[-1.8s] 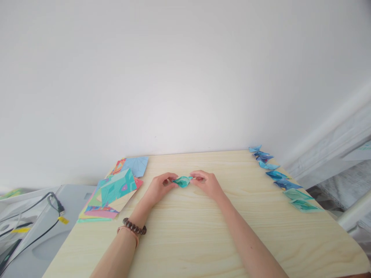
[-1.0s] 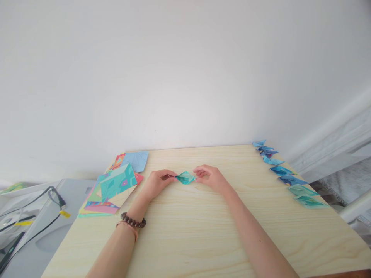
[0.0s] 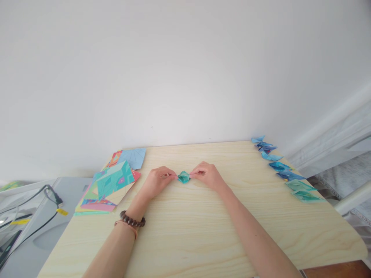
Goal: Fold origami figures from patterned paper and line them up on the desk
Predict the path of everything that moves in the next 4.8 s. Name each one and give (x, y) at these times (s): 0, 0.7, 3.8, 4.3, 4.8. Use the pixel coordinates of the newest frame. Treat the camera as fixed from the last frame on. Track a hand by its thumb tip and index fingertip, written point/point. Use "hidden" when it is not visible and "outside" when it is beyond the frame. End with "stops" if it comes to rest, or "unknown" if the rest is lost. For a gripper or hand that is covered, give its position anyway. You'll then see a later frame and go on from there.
teal origami figure: (184, 178) (185, 174) (318, 208) (318, 207) (312, 207)
right hand: (190, 176)/(191, 176) (194, 174)/(193, 169) (341, 211)/(331, 209) (339, 211)/(330, 208) (347, 216)/(340, 209)

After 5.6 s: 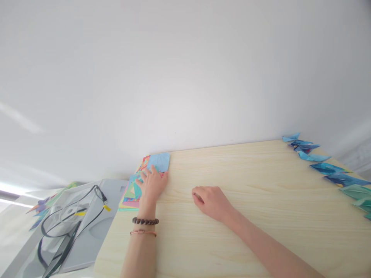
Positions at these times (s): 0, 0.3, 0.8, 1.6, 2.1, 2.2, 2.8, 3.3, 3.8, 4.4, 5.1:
teal patterned paper sheet: (137, 186) (142, 180) (200, 168) (210, 180) (214, 188) (213, 185) (211, 175) (212, 179) (207, 183) (205, 185) (205, 185)
left hand: (167, 171)/(155, 165) (162, 170)/(161, 166) (212, 185)/(216, 178) (202, 173)/(197, 179) (206, 179)/(203, 185) (206, 179)/(206, 179) (202, 170)/(205, 169) (202, 181)/(202, 176) (201, 195)/(202, 180) (198, 198)/(198, 181) (198, 197)/(197, 182)
right hand: (199, 196)/(196, 200) (197, 186)/(194, 189) (213, 165)/(203, 170) (218, 171)/(215, 167) (220, 177)/(219, 178) (220, 181)/(217, 177) (220, 177)/(214, 165) (222, 179)/(213, 170) (221, 188)/(207, 176) (220, 191)/(203, 183) (218, 191)/(203, 184)

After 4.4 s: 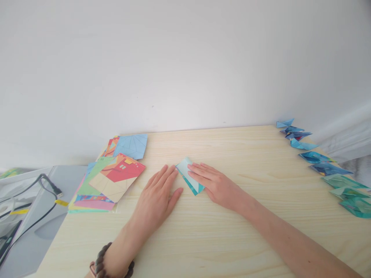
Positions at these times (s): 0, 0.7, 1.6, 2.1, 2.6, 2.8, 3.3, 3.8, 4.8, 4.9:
left hand: (181, 191)/(181, 171) (180, 190)/(180, 172) (178, 189)/(179, 173) (176, 186)/(180, 171) (177, 181)/(181, 173) stops

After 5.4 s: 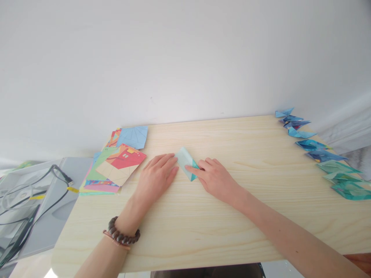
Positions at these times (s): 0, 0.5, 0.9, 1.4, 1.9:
right hand: (200, 174)/(186, 168) (200, 174)/(187, 168) (201, 174)/(188, 169) (201, 177)/(190, 171) (203, 182)/(192, 174)

